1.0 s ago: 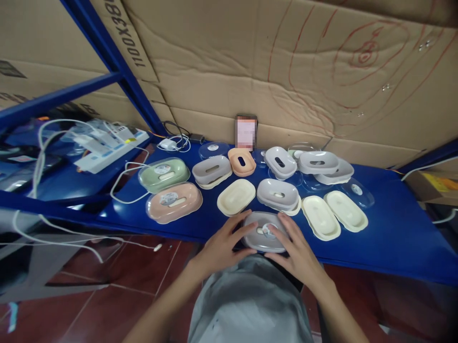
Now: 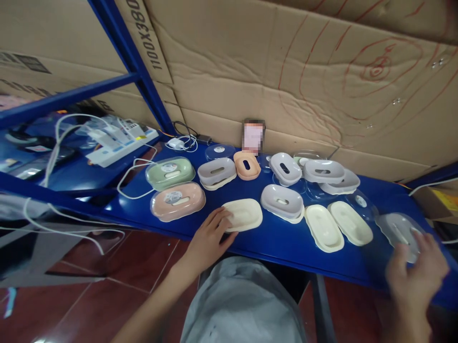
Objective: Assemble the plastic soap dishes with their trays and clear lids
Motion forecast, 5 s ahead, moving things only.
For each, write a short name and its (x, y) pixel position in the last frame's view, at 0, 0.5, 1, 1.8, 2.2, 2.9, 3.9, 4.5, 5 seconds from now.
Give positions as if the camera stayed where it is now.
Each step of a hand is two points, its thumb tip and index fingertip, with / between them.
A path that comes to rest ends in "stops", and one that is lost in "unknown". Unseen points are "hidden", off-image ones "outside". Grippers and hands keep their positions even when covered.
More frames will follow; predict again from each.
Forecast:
cream soap dish base: (241, 214) (260, 233) (260, 246) (261, 248) (261, 247) hidden hidden hidden hidden
grey slotted tray: (282, 201) (279, 201) (259, 228) (260, 231) (260, 231) (257, 232) (259, 233) (257, 232) (262, 233)
clear lid with sticker: (316, 191) (316, 191) (316, 191) (312, 191) (287, 209) (258, 227) (259, 230) (257, 228) (264, 230)
left hand: (235, 231)/(234, 230) (245, 245)/(253, 229) (246, 244)/(253, 234) (248, 245)/(252, 234) (249, 246)/(252, 224) (247, 248)/(251, 223) (243, 247)/(249, 227) (245, 247)/(249, 223) (245, 249)/(247, 216)
right hand: (392, 245)/(413, 228) (291, 220)/(286, 207) (273, 252)/(265, 240) (300, 194)/(297, 193) (315, 207)/(303, 204) (270, 250)/(260, 230) (261, 252)/(253, 231) (259, 250)/(250, 229) (267, 254)/(266, 234)

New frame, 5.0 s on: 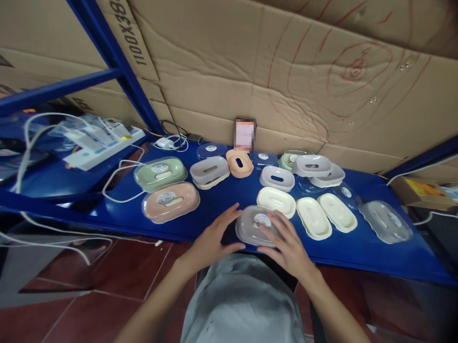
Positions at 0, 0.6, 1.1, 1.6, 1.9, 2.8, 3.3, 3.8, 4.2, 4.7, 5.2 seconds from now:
grey slotted tray: (258, 227) (361, 180) (361, 184) stops
clear lid with sticker: (260, 224) (361, 177) (362, 181) stops
cream soap dish base: (276, 201) (276, 201) (278, 201) (252, 216) (250, 225) (252, 234) (251, 236) hidden hidden hidden hidden
grey slotted tray: (277, 177) (277, 177) (277, 177) (271, 186) (250, 212) (251, 218) (250, 220) (250, 220) (252, 223) (354, 216) (353, 218)
clear lid with sticker: hidden hidden hidden hidden hidden (261, 191) (258, 194) (251, 217) (253, 219) (356, 212) (356, 216)
left hand: (242, 244)/(242, 212) (242, 232)/(246, 221) (265, 233)/(271, 211) (239, 227)/(243, 213) (240, 228)/(246, 215) (241, 232)/(246, 223) (239, 234)/(242, 216) (242, 235)/(244, 209) (240, 236)/(243, 211) (240, 234)/(244, 209) (241, 233)/(246, 215)
right hand: (264, 248)/(261, 228) (358, 181)/(365, 175) (302, 209)/(298, 199) (274, 200)/(270, 192) (259, 229)/(250, 222) (277, 203)/(277, 185) (269, 207)/(263, 193) (263, 238)/(255, 221) (260, 241)/(256, 219) (346, 229)/(370, 218) (347, 229)/(370, 221)

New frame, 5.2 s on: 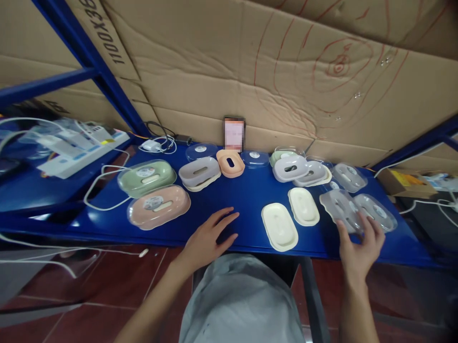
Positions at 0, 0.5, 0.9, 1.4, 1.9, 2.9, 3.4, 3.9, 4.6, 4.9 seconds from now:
grey slotted tray: (342, 212) (354, 226) stops
clear lid with sticker: (344, 209) (356, 223) stops
cream soap dish base: (279, 227) (279, 227) (254, 215) (228, 194) (219, 197) stops
cream soap dish base: (303, 206) (303, 206) (283, 197) (274, 196) (262, 231) (262, 237) hidden hidden hidden hidden
grey slotted tray: (291, 168) (291, 168) (291, 168) (286, 190) (264, 216) (261, 221) (261, 223) stops
clear lid with sticker: (334, 188) (334, 188) (334, 188) (334, 188) (334, 188) (325, 186) (321, 185) (292, 199) (260, 223) (261, 223)
grey slotted tray: (312, 172) (312, 172) (312, 172) (312, 172) (312, 172) (305, 173) (252, 184) stops
cream soap dish base: (323, 179) (323, 179) (323, 179) (323, 179) (323, 179) (320, 177) (271, 191) stops
left hand: (233, 233)/(239, 215) (243, 241)/(252, 227) (252, 235)/(256, 227) (235, 221)/(239, 204) (247, 237)/(253, 219) (251, 241)/(258, 228) (250, 241)/(257, 228) (248, 241)/(253, 220) stops
right hand: (337, 222)/(358, 213) (318, 228)/(322, 214) (292, 195)/(287, 186) (285, 203)/(282, 192) (266, 233)/(259, 220) (311, 186)/(324, 176) (306, 187)/(314, 177) (295, 218)/(297, 199) (272, 245)/(267, 226) (274, 242)/(271, 225)

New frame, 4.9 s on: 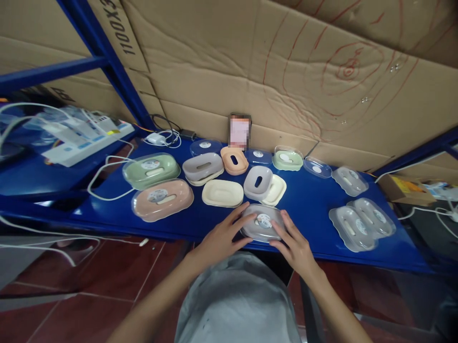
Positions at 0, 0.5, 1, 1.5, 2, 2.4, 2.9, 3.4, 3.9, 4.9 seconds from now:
grey slotted tray: (263, 224) (269, 220) (315, 191) (326, 187) stops
clear lid with sticker: (264, 221) (271, 216) (316, 188) (327, 185) stops
grey slotted tray: (258, 182) (258, 182) (258, 182) (258, 182) (258, 182) (258, 182) (258, 182) (262, 189) (270, 193) (265, 209)
cream soap dish base: (274, 191) (274, 191) (274, 191) (274, 191) (274, 191) (274, 191) (275, 190) (279, 196) (279, 206) (269, 225)
green slotted tray: (288, 160) (288, 160) (288, 160) (288, 160) (290, 161) (289, 162) (271, 161) stops
clear lid with sticker: (287, 157) (287, 157) (287, 157) (308, 165) (320, 167) (320, 167) (320, 167) (320, 167) (320, 167) (302, 164)
left hand: (248, 238)/(256, 215) (248, 235)/(255, 213) (247, 233)/(255, 218) (249, 234)/(255, 224) (250, 234)/(255, 226) (250, 234)/(255, 226) (250, 232)/(257, 216) (259, 219)/(257, 202) (261, 222)/(262, 204) (256, 224)/(258, 217)
right hand: (274, 240)/(274, 223) (278, 236)/(279, 217) (317, 187)/(314, 172) (299, 167)/(297, 161) (290, 171)/(288, 164) (291, 167)/(289, 164) (276, 181)/(267, 170) (274, 185)/(266, 178) (273, 180)/(269, 173) (315, 169)/(321, 156)

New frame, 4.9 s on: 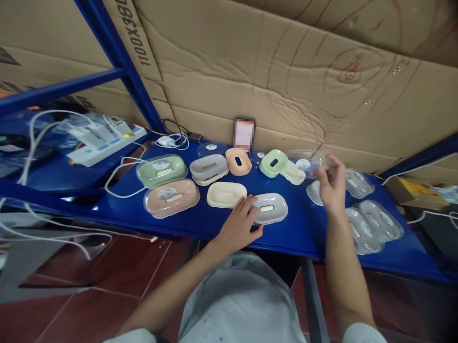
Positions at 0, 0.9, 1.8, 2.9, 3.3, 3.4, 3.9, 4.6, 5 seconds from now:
grey slotted tray: (268, 208) (270, 209) (268, 191) stops
green slotted tray: (273, 163) (273, 163) (273, 163) (280, 166) (294, 164) (296, 164) (294, 167) (294, 166) (287, 157)
cream soap dish base: (293, 172) (293, 172) (292, 171) (300, 167) (295, 174) (296, 174) (292, 175) (292, 173) (287, 163)
clear lid with sticker: (305, 165) (271, 206) (270, 188) stops
left hand: (259, 223)/(261, 216) (266, 229)/(263, 208) (259, 218)/(264, 205) (259, 219)/(262, 208) (259, 219)/(262, 208) (259, 219)/(262, 208) (259, 219)/(262, 209) (259, 219)/(262, 209) (258, 215)/(259, 196)
right hand: (318, 170)/(324, 158) (275, 225)/(278, 201) (297, 179)/(295, 171) (283, 180)/(286, 173) (293, 177)/(286, 172) (292, 176)/(292, 169) (297, 178)/(293, 169) (296, 176)/(294, 170) (292, 173)/(291, 163)

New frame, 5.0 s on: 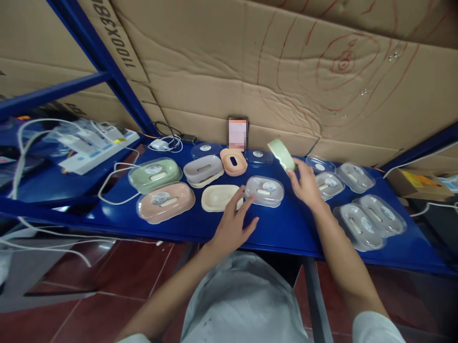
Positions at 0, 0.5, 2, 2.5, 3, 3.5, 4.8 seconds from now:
cream soap dish base: (221, 198) (221, 198) (221, 198) (221, 198) (219, 197) (231, 209) (241, 221)
green slotted tray: (281, 154) (253, 209) (262, 229) (267, 230) (295, 194) (299, 169) (299, 169)
cream soap dish base: (281, 161) (255, 229) (264, 246) (270, 247) hidden hidden hidden
clear lid with sticker: (320, 166) (320, 166) (262, 225) (267, 227) (296, 190) (299, 165) (299, 165)
left hand: (254, 216)/(254, 197) (230, 224)/(239, 223) (256, 249)/(253, 228) (254, 249)/(255, 230) (224, 219)/(226, 208) (228, 229)/(238, 223) (232, 235)/(236, 232)
right hand: (287, 170)/(286, 160) (286, 165)/(287, 158) (276, 250)/(272, 234) (281, 251)/(278, 241) (306, 211)/(309, 193) (286, 194)/(280, 176) (293, 208)/(296, 194)

